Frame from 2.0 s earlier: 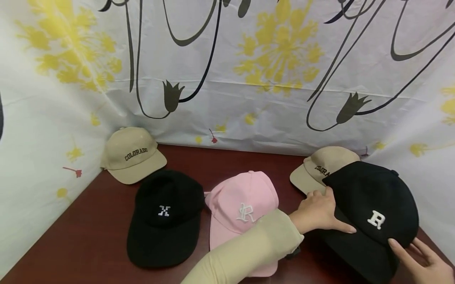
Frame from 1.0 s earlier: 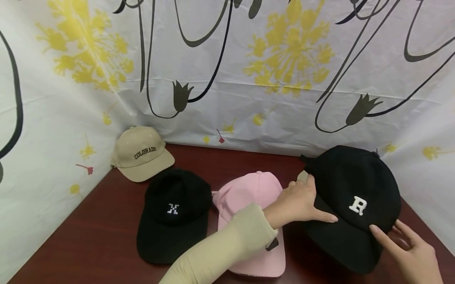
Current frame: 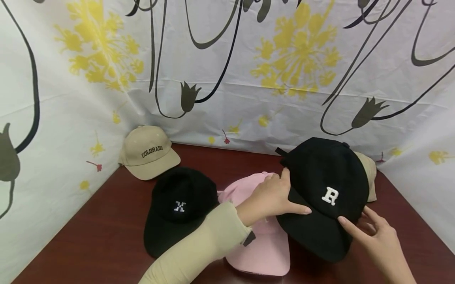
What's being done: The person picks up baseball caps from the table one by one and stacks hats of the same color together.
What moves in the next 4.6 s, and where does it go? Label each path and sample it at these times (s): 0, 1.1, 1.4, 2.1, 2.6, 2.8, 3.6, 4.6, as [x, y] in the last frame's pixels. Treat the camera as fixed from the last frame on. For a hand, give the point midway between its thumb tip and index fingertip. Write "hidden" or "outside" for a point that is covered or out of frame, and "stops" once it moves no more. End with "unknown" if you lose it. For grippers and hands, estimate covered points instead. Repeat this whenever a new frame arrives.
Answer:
black cap with white R: [325, 193] [282, 182] [276, 182] [247, 177] [220, 176] [207, 176] [180, 187] [179, 200]
left hand: [302, 188] [260, 181] [254, 181] [225, 178] [198, 178] [188, 178] [161, 191] [162, 206]
right hand: [358, 210] [307, 192] [302, 192] [276, 185] [251, 186] [239, 185] [211, 192] [209, 208]

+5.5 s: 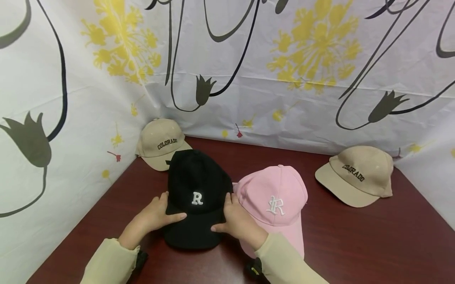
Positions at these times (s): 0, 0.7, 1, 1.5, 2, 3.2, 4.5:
left hand: [180, 204] [179, 203] [181, 190] [201, 176] [228, 172] [287, 181] [376, 186]
right hand: [224, 210] [225, 211] [227, 208] [235, 201] [262, 199] [314, 200] [397, 190]

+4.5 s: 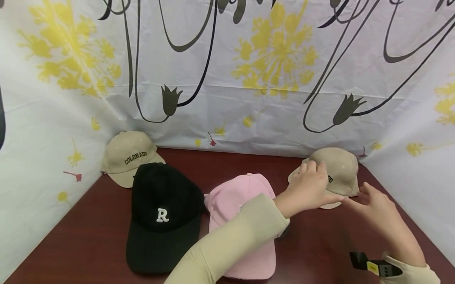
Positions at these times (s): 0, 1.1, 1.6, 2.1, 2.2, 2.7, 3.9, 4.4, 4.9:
beige Colorado cap: [333, 174] [333, 174] [329, 176] [329, 178] [330, 178] [335, 184] [334, 180] [328, 179] [326, 193]
left hand: [336, 187] [319, 182] [314, 183] [311, 182] [310, 181] [314, 185] [315, 184] [308, 185] [309, 204]
right hand: [357, 189] [351, 198] [347, 193] unknown

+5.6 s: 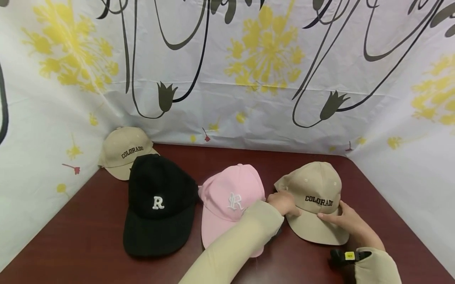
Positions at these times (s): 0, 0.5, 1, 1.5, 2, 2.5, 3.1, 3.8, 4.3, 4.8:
left hand: [298, 211] [299, 209] [298, 208] [296, 196] [298, 186] [266, 171] [217, 156] [171, 148] [155, 148] [141, 149]
right hand: [331, 205] [331, 210] [333, 209] [343, 193] [339, 179] [300, 168] [260, 159] unknown

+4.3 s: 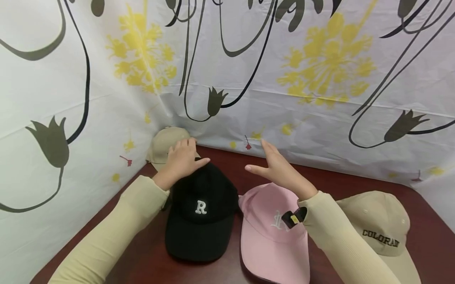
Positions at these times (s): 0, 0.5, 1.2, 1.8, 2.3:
left hand: [206, 152] [193, 152] [158, 158] [150, 163] unknown

